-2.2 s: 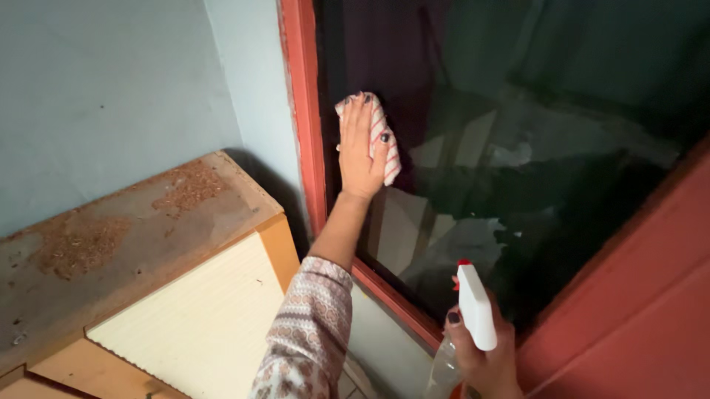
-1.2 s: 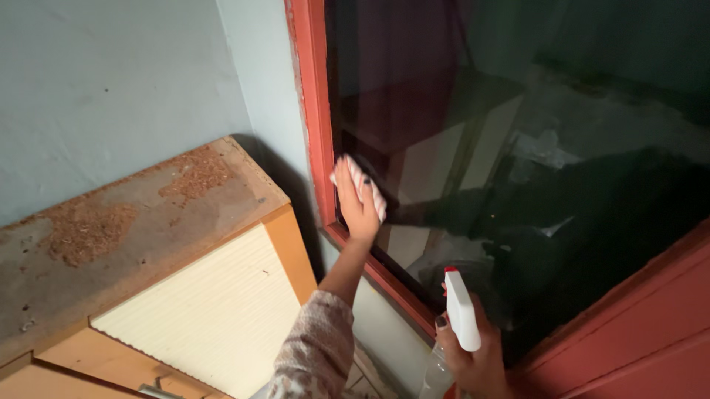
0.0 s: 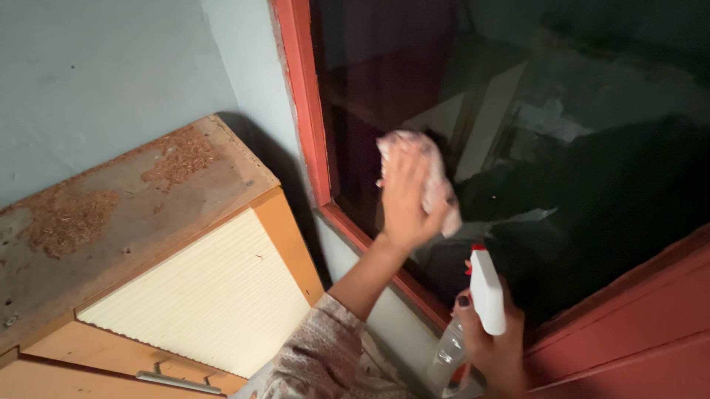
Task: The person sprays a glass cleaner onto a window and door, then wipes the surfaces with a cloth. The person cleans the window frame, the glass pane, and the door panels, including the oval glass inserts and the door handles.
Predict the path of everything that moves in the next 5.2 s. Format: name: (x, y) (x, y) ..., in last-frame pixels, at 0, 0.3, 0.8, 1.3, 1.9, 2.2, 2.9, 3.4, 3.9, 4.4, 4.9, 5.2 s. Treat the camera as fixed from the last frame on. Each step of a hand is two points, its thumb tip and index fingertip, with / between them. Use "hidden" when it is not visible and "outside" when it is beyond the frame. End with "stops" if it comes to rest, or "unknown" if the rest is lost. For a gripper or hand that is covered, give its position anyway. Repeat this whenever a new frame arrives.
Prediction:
pink and white striped cloth: (424, 177) (400, 160) (354, 179) (353, 205) (415, 253) (423, 244) (388, 227) (440, 236) (454, 248) (489, 304) (469, 334) (448, 322)
clear spray bottle with white and red trigger head: (474, 318) (475, 325) (466, 329) (457, 332) (472, 375) (480, 390) (462, 373) (478, 369) outside outside outside outside
left hand: (440, 191)/(422, 150) (416, 174)/(401, 133) (357, 177)/(336, 151) (356, 200)/(333, 190) (424, 258)/(397, 232) (433, 249)/(416, 218) (387, 224)/(364, 203) (448, 249)/(448, 219) (461, 253)/(462, 225) (499, 325)/(509, 302) (479, 359)/(483, 332) (460, 348)/(470, 326)
right hand: (462, 298)/(471, 265) (462, 306)/(472, 273) (455, 310)/(463, 277) (446, 317)/(454, 283) (462, 356)/(471, 320) (468, 372)/(479, 336) (450, 358)/(461, 318) (468, 349)/(480, 318) (491, 390)/(510, 357) outside/(515, 378) outside/(511, 397) outside

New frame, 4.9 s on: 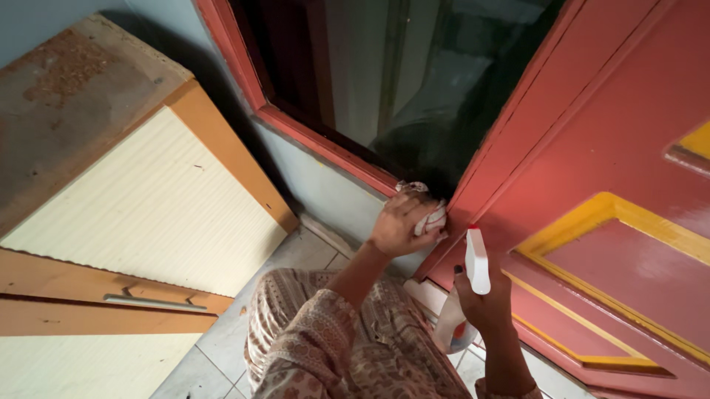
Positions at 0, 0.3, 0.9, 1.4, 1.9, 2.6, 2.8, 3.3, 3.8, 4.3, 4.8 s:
pink and white striped cloth: (424, 211) (402, 204) (361, 187) (380, 189) (420, 201) (415, 196) (420, 202) (352, 177) (371, 182) (365, 186) (301, 153)
clear spray bottle with white and red trigger head: (467, 288) (453, 290) (427, 270) (437, 270) (465, 276) (463, 277) (462, 280) (438, 285) (440, 279) (427, 277) (385, 254)
left hand: (436, 230)/(436, 205) (417, 225)/(422, 201) (374, 204)/(363, 176) (386, 215)/(387, 185) (428, 228)/(435, 207) (425, 223)/(436, 209) (434, 230)/(444, 216) (359, 195)/(362, 181) (381, 203)/(383, 192) (377, 208)/(382, 190) (315, 168)/(315, 152)
right hand: (460, 273)/(468, 254) (440, 275)/(449, 264) (417, 248)/(423, 237) (424, 254)/(429, 238) (453, 259)/(464, 236) (454, 259)/(465, 233) (449, 264)/(459, 240) (425, 272)/(436, 241) (428, 261)/(433, 251) (415, 262)/(422, 239) (369, 244)/(377, 232)

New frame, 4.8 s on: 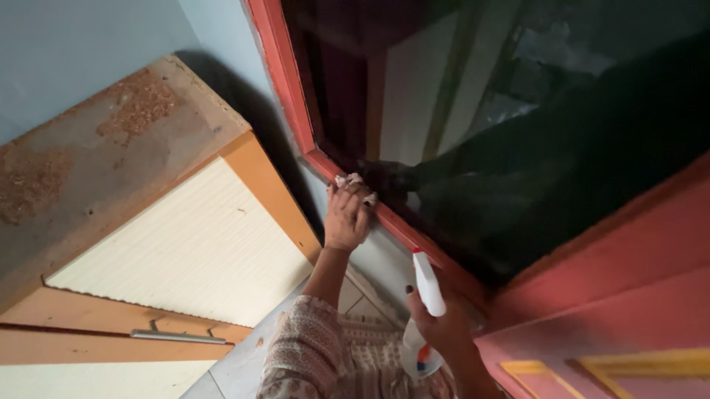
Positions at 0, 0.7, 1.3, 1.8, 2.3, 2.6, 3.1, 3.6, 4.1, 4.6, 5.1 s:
pink and white striped cloth: (354, 190) (330, 159) (331, 158) (325, 157) (342, 164) (335, 160) (362, 177) (336, 166) (336, 166) (373, 195) (376, 200)
clear spray bottle with white and red trigger head: (425, 308) (413, 264) (400, 243) (402, 245) (412, 245) (409, 243) (408, 234) (402, 241) (401, 239) (410, 245) (440, 243)
left hand: (365, 206)/(368, 191) (342, 163)/(333, 148) (346, 161)/(336, 151) (336, 158)/(327, 149) (351, 171)/(341, 153) (342, 163)/(328, 148) (369, 184)/(362, 165) (340, 167)/(324, 150) (339, 164)/(316, 152) (383, 207)/(366, 183) (389, 213)/(377, 197)
right hand: (410, 295)/(419, 283) (395, 247)/(405, 220) (383, 216)/(383, 205) (388, 224)/(386, 217) (399, 223)/(397, 214) (396, 223)/(394, 221) (398, 213)/(392, 198) (394, 221)/(392, 212) (392, 220)/(389, 210) (395, 228)/(404, 208) (427, 226)/(436, 202)

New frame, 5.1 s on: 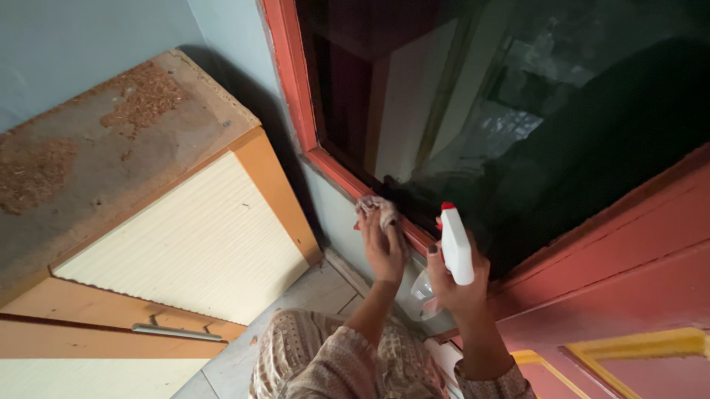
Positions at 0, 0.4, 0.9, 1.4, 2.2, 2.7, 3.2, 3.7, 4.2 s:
pink and white striped cloth: (378, 214) (419, 211) (370, 172) (430, 203) (378, 147) (429, 178) (370, 101) (370, 169) (429, 163)
clear spray bottle with white and red trigger head: (447, 267) (473, 275) (478, 286) (480, 299) (496, 307) (496, 308) (487, 308) stops
left hand: (392, 227)/(379, 211) (431, 229)/(429, 204) (365, 163)/(345, 142) (445, 215)/(435, 186) (376, 140)/(358, 113) (443, 184)/(434, 153) (372, 95)/(353, 58) (367, 163)/(350, 144) (446, 170)/(436, 133)
right hand: (433, 248)/(444, 224) (460, 257)/(464, 239) (466, 268)/(471, 245) (468, 279)/(475, 255) (482, 287)/(491, 260) (481, 289)/(491, 261) (474, 291)/(481, 262) stops

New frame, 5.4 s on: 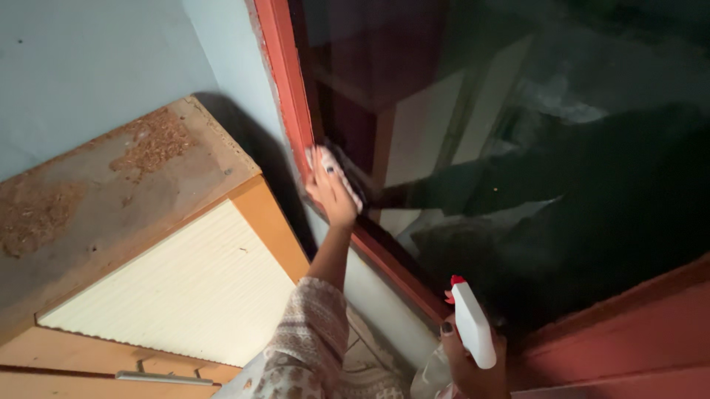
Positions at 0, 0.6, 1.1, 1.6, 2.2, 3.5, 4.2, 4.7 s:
pink and white striped cloth: (335, 177) (362, 228) (401, 253) (344, 205) (422, 165) (526, 190) (535, 101) (487, 188)
clear spray bottle with white and red trigger head: (461, 338) (450, 354) (473, 363) (434, 330) (504, 325) (612, 365) (634, 370) (573, 347)
left hand: (333, 173)/(318, 151) (362, 222)/(342, 203) (408, 252)/(385, 226) (342, 198)/(323, 185) (442, 177)/(428, 138) (544, 221)/(561, 188) (556, 109)/(554, 48) (509, 213)/(513, 177)
right hand: (445, 326)/(451, 300) (435, 338)/(444, 307) (460, 345)/(475, 317) (416, 312)/(428, 281) (489, 299)/(506, 266) (599, 325)/(628, 295) (622, 332)/(649, 297) (561, 314)/(582, 282)

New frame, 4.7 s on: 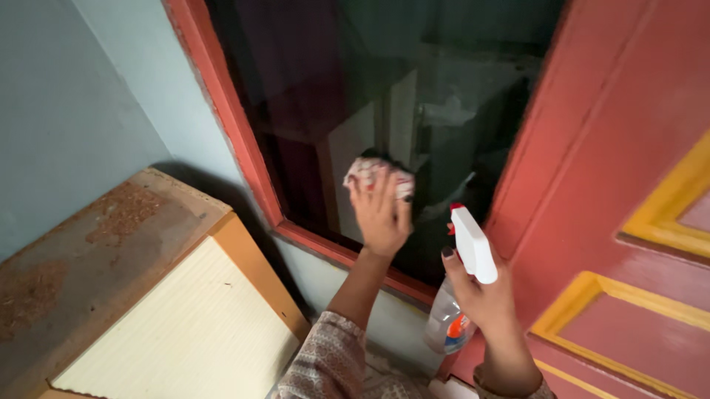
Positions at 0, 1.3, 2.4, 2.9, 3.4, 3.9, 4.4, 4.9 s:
pink and white striped cloth: (379, 182) (318, 195) (266, 158) (297, 228) (348, 253) (366, 222) (418, 173) (424, 240)
clear spray bottle with white and red trigger head: (463, 275) (414, 286) (411, 288) (404, 294) (419, 314) (450, 327) (470, 319) (476, 329)
left hand: (402, 196)/(393, 169) (324, 191)/(308, 173) (267, 157)/(253, 134) (297, 223)/(281, 214) (356, 252)/(329, 237) (378, 224)/(359, 198) (435, 197)/(437, 167) (440, 259)/(444, 238)
right hand: (447, 253)/(455, 226) (400, 268)/(406, 240) (396, 275)/(400, 247) (388, 281)/(393, 255) (403, 297)/(407, 275) (436, 307)/(442, 280) (457, 298)/(467, 273) (461, 307)/(470, 283)

